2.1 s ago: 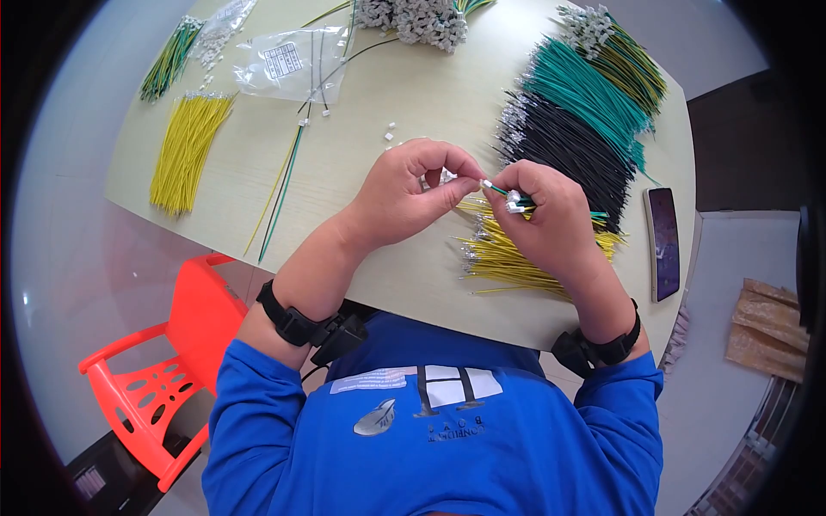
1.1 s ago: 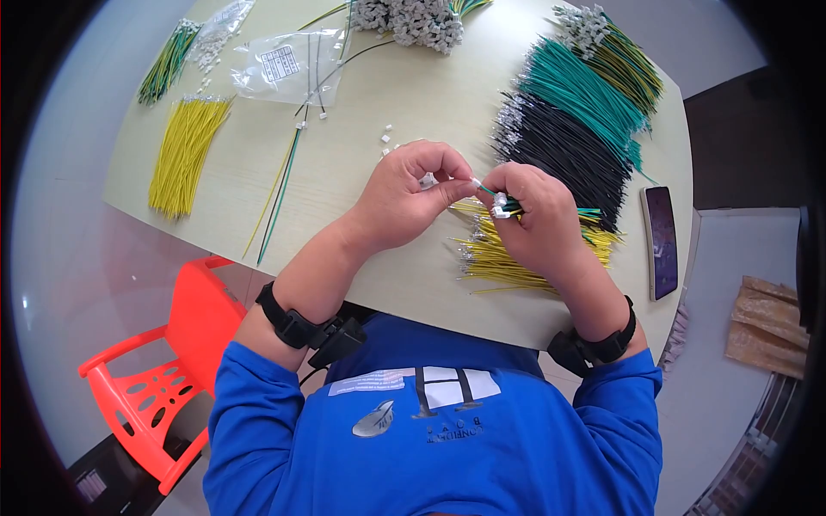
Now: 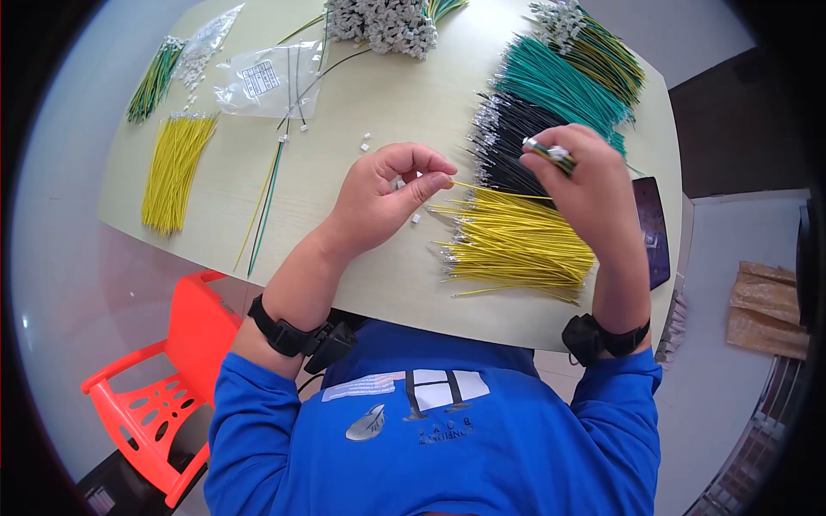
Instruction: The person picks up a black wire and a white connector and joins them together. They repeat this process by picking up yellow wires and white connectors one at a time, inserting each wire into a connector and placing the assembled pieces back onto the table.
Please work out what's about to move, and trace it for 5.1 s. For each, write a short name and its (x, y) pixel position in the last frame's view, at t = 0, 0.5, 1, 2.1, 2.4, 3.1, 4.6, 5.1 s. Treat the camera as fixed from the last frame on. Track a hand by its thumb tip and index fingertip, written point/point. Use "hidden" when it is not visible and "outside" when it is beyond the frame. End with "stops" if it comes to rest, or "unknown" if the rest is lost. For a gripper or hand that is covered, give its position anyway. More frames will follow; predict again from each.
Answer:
bunch of wires with white connectors: (558, 157) (531, 154) (514, 188) (508, 190) (506, 193) (498, 200) (494, 188) (486, 188)
yellow wire: (498, 192) (491, 188) (465, 183) (463, 185) (461, 186) (455, 189) hidden hidden
right hand: (527, 155)/(537, 144) (515, 154)/(519, 143) (495, 187)/(486, 172) (486, 188)/(486, 180) (480, 191)/(482, 183) (471, 198)/(476, 188) (462, 187)/(472, 179) (457, 190)/(468, 182)

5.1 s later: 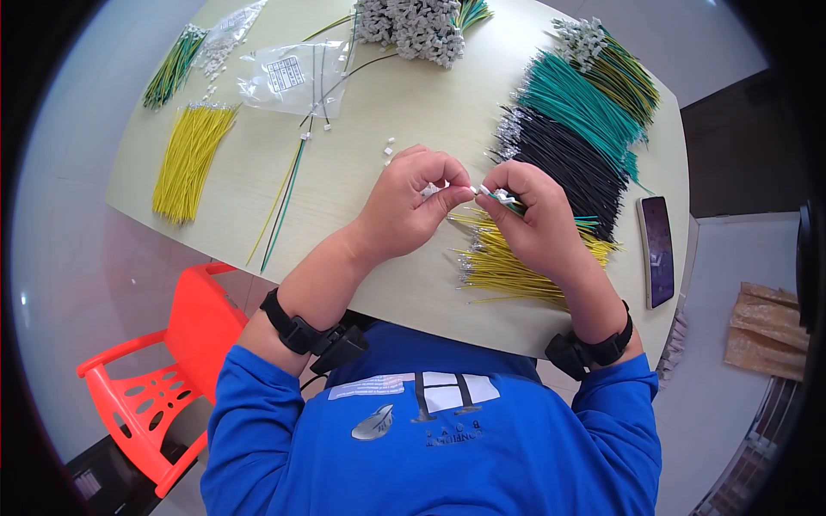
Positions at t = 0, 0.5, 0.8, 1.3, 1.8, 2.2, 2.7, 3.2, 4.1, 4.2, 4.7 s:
bunch of wires with white connectors: (507, 200) (514, 197) (531, 171) (559, 99) (594, 85) (599, 151) (522, 231) (521, 253) (593, 275) (592, 271) (600, 253)
black wire: hidden hidden (488, 188) (515, 201) (515, 195) (495, 185) (486, 192) stops
small white connector: (472, 190) (472, 186) (463, 175) (469, 176) (469, 176) (465, 177) (470, 187) (465, 186) stops
left hand: (469, 195)/(461, 190) (469, 194)/(463, 188) (462, 184)/(459, 179) (461, 183)/(466, 171) (461, 182)/(462, 172) (459, 182)/(458, 171) (461, 195)/(462, 184) (457, 192)/(457, 183) (445, 188)/(447, 181) stops
right hand: (480, 200)/(490, 193) (481, 198)/(491, 189) (503, 173)/(509, 160) (553, 101)/(556, 90) (587, 86)/(585, 70) (587, 146)/(576, 112) (510, 234)/(505, 212) (513, 259)/(514, 238) (526, 317)/(525, 306) (528, 307)/(526, 295) (514, 247)/(513, 224)

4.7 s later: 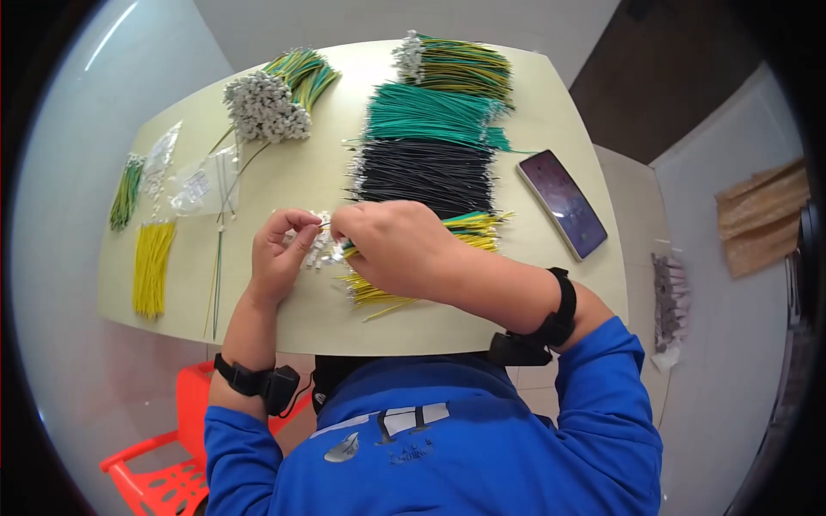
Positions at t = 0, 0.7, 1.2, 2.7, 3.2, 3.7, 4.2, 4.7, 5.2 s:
bunch of wires with white connectors: (449, 226) (358, 219) (354, 216) (352, 215) (352, 218) (354, 221) (353, 217) (349, 225) (346, 219)
right hand: (360, 253)/(348, 235) (347, 229)/(336, 217) (342, 225)/(334, 215) (333, 223)/(339, 217) (333, 225)/(339, 219) (333, 232)/(341, 225) (329, 228)/(337, 223) (331, 231)/(336, 224) (328, 226)/(332, 218)

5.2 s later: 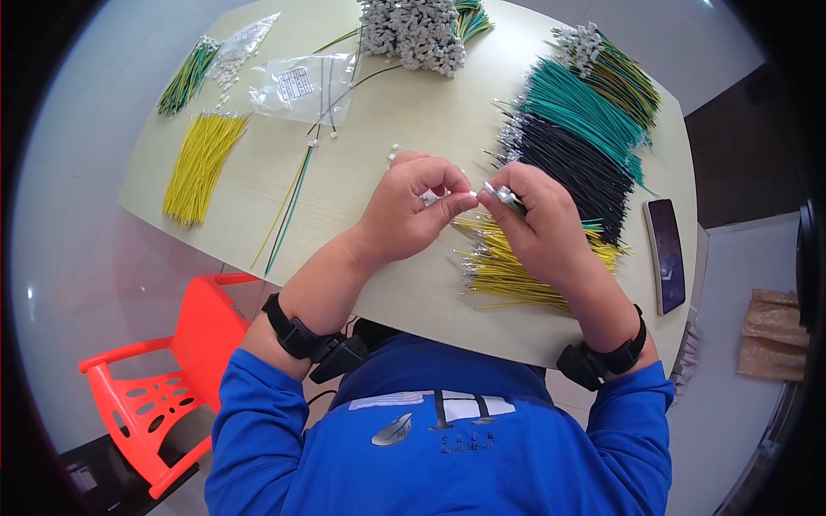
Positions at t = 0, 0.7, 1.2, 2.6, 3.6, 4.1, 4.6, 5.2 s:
bunch of wires with white connectors: (511, 199) (565, 202) (528, 221) (532, 211) (526, 215) (529, 216) (527, 215) (521, 221)
small white connector: (472, 195) (464, 177) (459, 185) (467, 173) (471, 182) (475, 185) (481, 196) (483, 204)
left hand: (473, 205)/(462, 201) (458, 189)/(451, 183) (450, 193)/(447, 188) (463, 180)/(461, 177) (461, 182)/(464, 177) (469, 188)/(471, 179) (469, 206)/(475, 193) (471, 212)/(481, 198)
right hand: (486, 198)/(493, 190) (548, 206)/(556, 196) (524, 231)/(527, 210) (523, 221)/(508, 197) (510, 223)/(502, 198) (505, 219)/(507, 200) (499, 206)/(509, 199) (496, 217)/(504, 208)

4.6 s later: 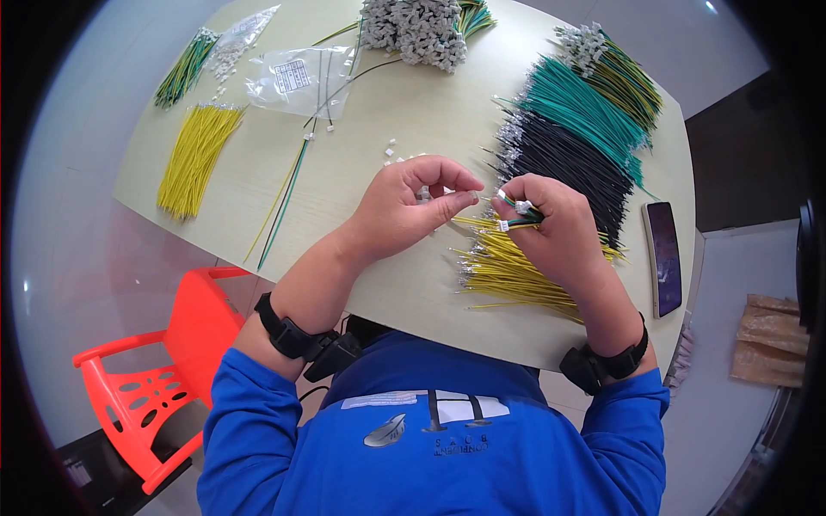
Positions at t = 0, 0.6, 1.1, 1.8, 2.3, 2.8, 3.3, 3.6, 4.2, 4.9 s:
bunch of wires with white connectors: (525, 214) (519, 220) (516, 220) (511, 214) (507, 218) (564, 177) (546, 175) (561, 176) (557, 181) (528, 213)
yellow wire: (488, 199) hidden hidden (480, 199) (489, 197) (499, 194) (505, 208) (505, 202) (503, 200) (487, 199)
black wire: hidden hidden hidden hidden hidden hidden hidden hidden (522, 165) (491, 198)
right hand: (498, 205)/(507, 197) (494, 216)/(503, 207) (490, 215)/(499, 207) (506, 221)/(497, 199) (512, 228)/(491, 203) (542, 182)/(548, 169) (539, 180)/(542, 169) (544, 179)/(543, 162) (550, 182)/(544, 168) (514, 215)/(508, 202)

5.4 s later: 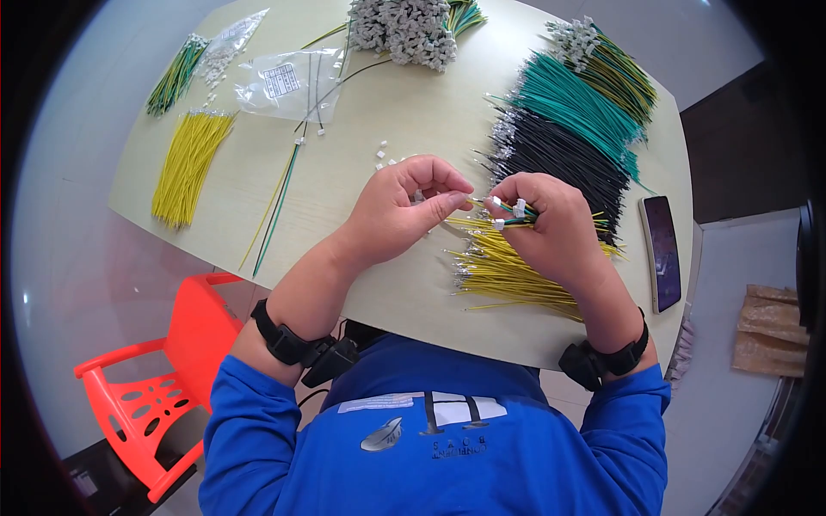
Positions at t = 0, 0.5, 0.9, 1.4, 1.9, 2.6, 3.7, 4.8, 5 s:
bunch of wires with white connectors: (521, 214) (517, 217) (512, 222) (517, 220) (514, 223) (505, 228) (552, 99) (535, 225) (534, 225)
left hand: (462, 199)/(466, 191) (462, 205)/(465, 197) (462, 209)/(464, 202) (464, 209)/(458, 202) (467, 215)/(462, 209) (469, 216)/(456, 213) unknown
right hand: (503, 214)/(501, 202) (492, 212)/(500, 204) (505, 230)/(492, 207) (507, 229)/(492, 204) (507, 228)/(494, 207) (506, 232)/(487, 209) (552, 103)/(558, 97) (509, 231)/(505, 209) (509, 226)/(506, 210)

